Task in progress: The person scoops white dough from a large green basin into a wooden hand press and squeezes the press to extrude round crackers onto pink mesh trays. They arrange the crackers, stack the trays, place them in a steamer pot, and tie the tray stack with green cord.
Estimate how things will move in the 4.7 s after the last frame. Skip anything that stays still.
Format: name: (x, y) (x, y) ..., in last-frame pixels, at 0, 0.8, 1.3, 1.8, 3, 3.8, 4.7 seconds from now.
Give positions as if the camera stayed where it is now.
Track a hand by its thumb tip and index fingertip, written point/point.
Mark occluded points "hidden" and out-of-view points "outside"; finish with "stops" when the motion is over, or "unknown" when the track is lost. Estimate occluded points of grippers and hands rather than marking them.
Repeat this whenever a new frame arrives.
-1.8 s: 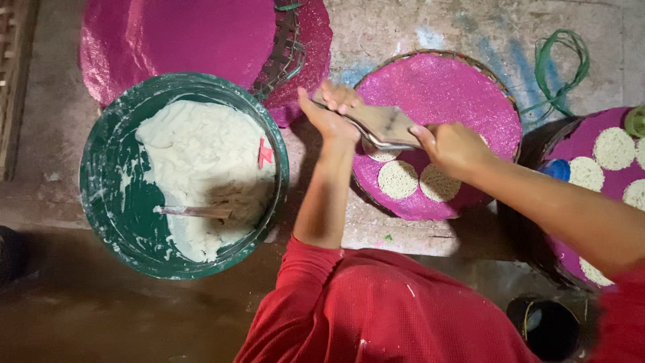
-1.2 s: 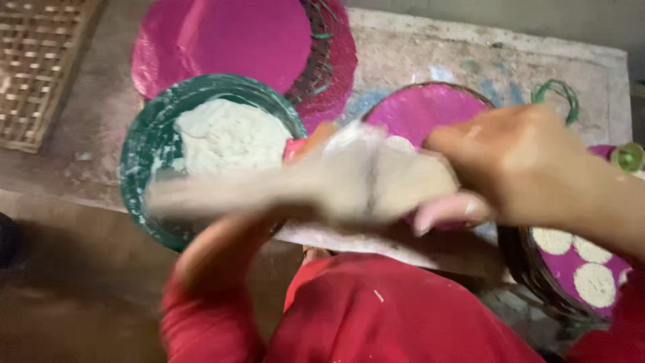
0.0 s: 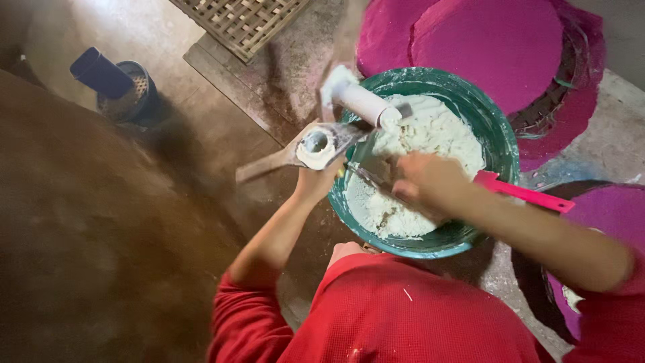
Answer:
dark wooden press base with brass barrel: (316, 146) (323, 144) (350, 152) (383, 173) (398, 153) (364, 152) (484, 223)
light wooden press plunger: (341, 89) (331, 89) (386, 85) (435, 144) (449, 105) (405, 111) (639, 202)
wooden-handled dough scoop: (371, 182) (396, 169) (417, 158) (422, 197) (429, 153) (407, 163) (433, 211)
left hand: (346, 159)/(343, 145) (345, 139)/(324, 116) (377, 147)/(367, 108) (409, 185)/(412, 153) (412, 156)/(415, 120) (374, 158)/(374, 126) (475, 254)/(496, 233)
right hand: (397, 190)/(406, 172) (381, 166)/(389, 165) (451, 169)/(439, 158) (443, 201)/(437, 186) (449, 169)/(445, 164) (453, 187)/(450, 181) outside

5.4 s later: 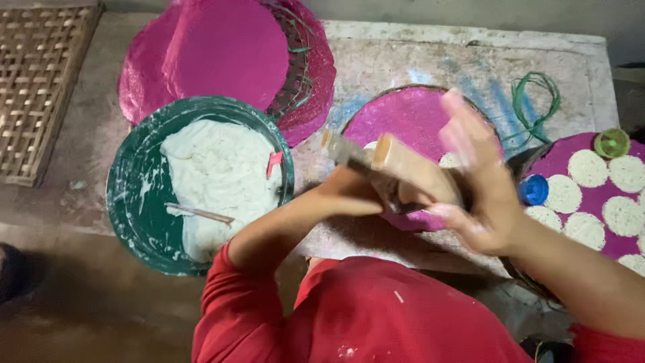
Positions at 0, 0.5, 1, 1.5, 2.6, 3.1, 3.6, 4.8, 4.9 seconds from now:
dark wooden press base with brass barrel: (378, 176) (398, 188) (420, 150) (399, 148) (427, 129) (493, 162) (520, 195) (387, 169) (381, 163)
light wooden press plunger: (423, 176) (447, 161) (448, 123) (417, 126) (462, 125) (543, 184) (567, 231) (409, 145) (397, 139)
thin plastic ring mold: (373, 155) (373, 155) (373, 155) (373, 155) (381, 162) (386, 186) (399, 197) (369, 162) (369, 162)
left hand: (405, 204)/(420, 179) (311, 112)/(370, 91) (358, 98)/(376, 86) (340, 82)/(348, 80) (358, 170)/(366, 155) (352, 191)/(342, 173) (396, 221)/(397, 162) (321, 103)/(341, 103) (312, 104)/(330, 104)
right hand: (442, 210)/(469, 135) (446, 189)/(442, 208) (474, 144)/(468, 170) (439, 145)/(447, 180) (473, 156)/(446, 170) (548, 223)/(483, 200) (562, 266)/(506, 217) (433, 162)/(442, 200) (421, 152)/(434, 188)

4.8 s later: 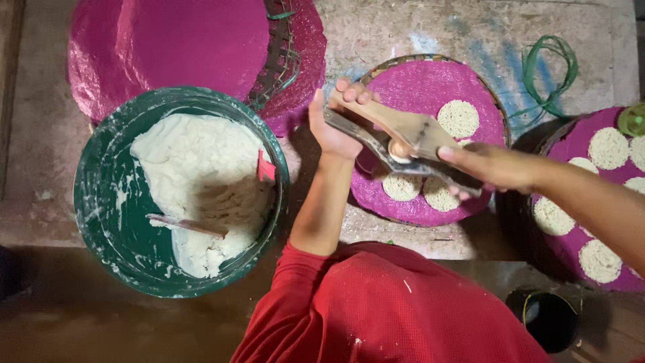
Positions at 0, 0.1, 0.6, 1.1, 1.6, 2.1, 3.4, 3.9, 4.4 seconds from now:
dark wooden press base with brass barrel: (393, 161) (387, 155) (391, 152) (368, 156) (382, 144) (417, 124) (547, 190) (437, 161) (434, 160)
light wooden press plunger: (418, 134) (404, 128) (406, 132) (385, 136) (396, 122) (458, 131) (580, 208) (457, 141) (446, 144)
thin plastic ring mold: (375, 161) (375, 161) (375, 161) (375, 161) (375, 161) (379, 154) (430, 155) (423, 147) (423, 147)
left hand: (315, 90)/(339, 89) (305, 91)/(325, 90) (323, 96)/(335, 98) (302, 95)/(319, 98) (314, 82)/(329, 86) (367, 166)/(364, 109) (424, 149)/(422, 107) (361, 85)/(395, 97) (364, 97)/(385, 111)
right hand: (443, 151)/(451, 188) (431, 142)/(443, 177) (424, 147)/(448, 166) (406, 151)/(419, 172) (418, 136)/(435, 158) (483, 165)/(460, 165) (588, 251)/(535, 232) (483, 151)/(498, 190) (476, 153)/(486, 173)

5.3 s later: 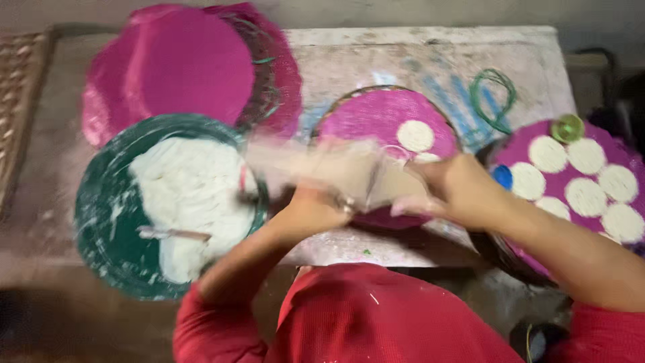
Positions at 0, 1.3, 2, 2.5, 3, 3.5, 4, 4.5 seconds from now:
dark wooden press base with brass barrel: hidden (77, 250) (80, 234) (81, 232) (83, 228) (117, 227) (115, 220) (97, 200)
light wooden press plunger: (363, 176) (71, 185) (66, 173) (63, 182) (54, 179) (109, 158) (117, 167) (57, 147)
wooden-handled dough scoop: (176, 234) (174, 222) (164, 168) (177, 198) (167, 195) (154, 190) (130, 203) (155, 196)
left hand: (369, 189)/(373, 156) (109, 249)/(107, 238) (108, 232)/(86, 217) (105, 239)/(106, 226) (99, 218)/(74, 210) (136, 217)/(109, 194) (138, 211)/(129, 196) (118, 191)/(80, 173)
right hand: (406, 209)/(416, 180) (154, 214)/(156, 196) (178, 179)/(161, 161) (180, 202)/(159, 195) (190, 220)/(196, 215) (149, 191)/(152, 186) (157, 194)/(156, 192) (178, 202)/(155, 191)

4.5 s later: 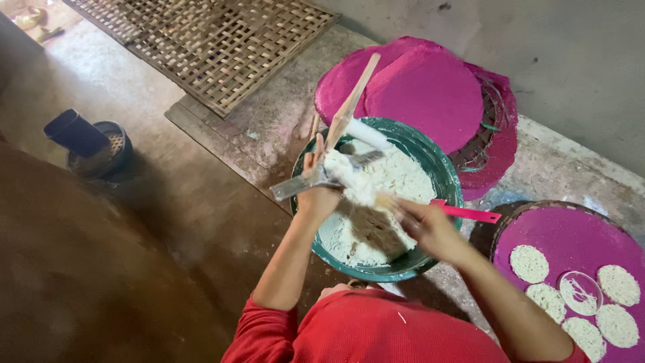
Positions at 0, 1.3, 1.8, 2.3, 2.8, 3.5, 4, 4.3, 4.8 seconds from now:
dark wooden press base with brass barrel: (331, 171) (341, 189) (326, 175) (318, 158) (462, 265) outside outside (635, 341) (616, 310)
light wooden press plunger: (341, 121) (379, 159) (343, 122) (325, 111) (579, 234) outside outside outside outside
wooden-handled dough scoop: (375, 198) (362, 188) (341, 165) (361, 196) (342, 254) stops
left hand: (347, 174)/(339, 147) (363, 205)/(361, 178) (335, 168)/(324, 150) (317, 166)/(310, 133) (457, 282)/(474, 253) outside outside (612, 235)/(620, 247) (610, 224)/(615, 236)
right hand: (395, 217)/(384, 196) (393, 192)/(391, 188) (371, 192)/(353, 165) (380, 214)/(369, 193) (621, 244)/(567, 184) outside outside outside outside

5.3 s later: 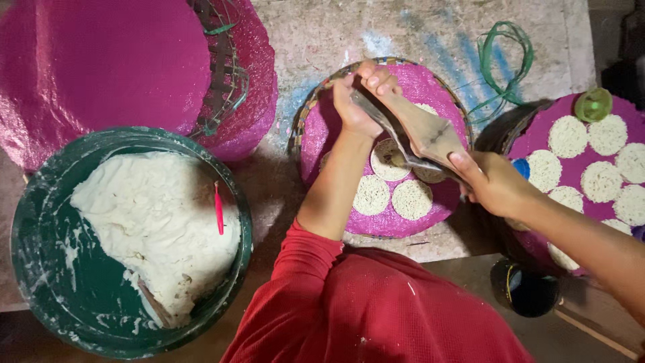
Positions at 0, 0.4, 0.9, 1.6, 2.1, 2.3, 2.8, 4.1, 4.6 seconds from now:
dark wooden press base with brass barrel: (408, 153) (409, 140) (428, 130) (493, 188) (510, 188) (511, 183) stops
light wooden press plunger: (431, 134) (436, 125) (460, 131) (528, 205) (545, 208) stops
left hand: (348, 75)/(360, 80) (352, 57)/(371, 60) (374, 152)/(372, 118) (380, 190)/(399, 171) (379, 178)/(395, 153) (388, 178)/(396, 143) (394, 169)/(394, 145) (393, 171)/(408, 150) (395, 177)/(393, 137)
right hand: (453, 156)/(459, 188) (460, 147)/(462, 174) (478, 164)/(467, 179) (532, 242)/(479, 216) (543, 243)/(494, 214) (544, 241)/(493, 214) (542, 243)/(492, 217) (545, 239)/(493, 214) (543, 238)/(494, 212)

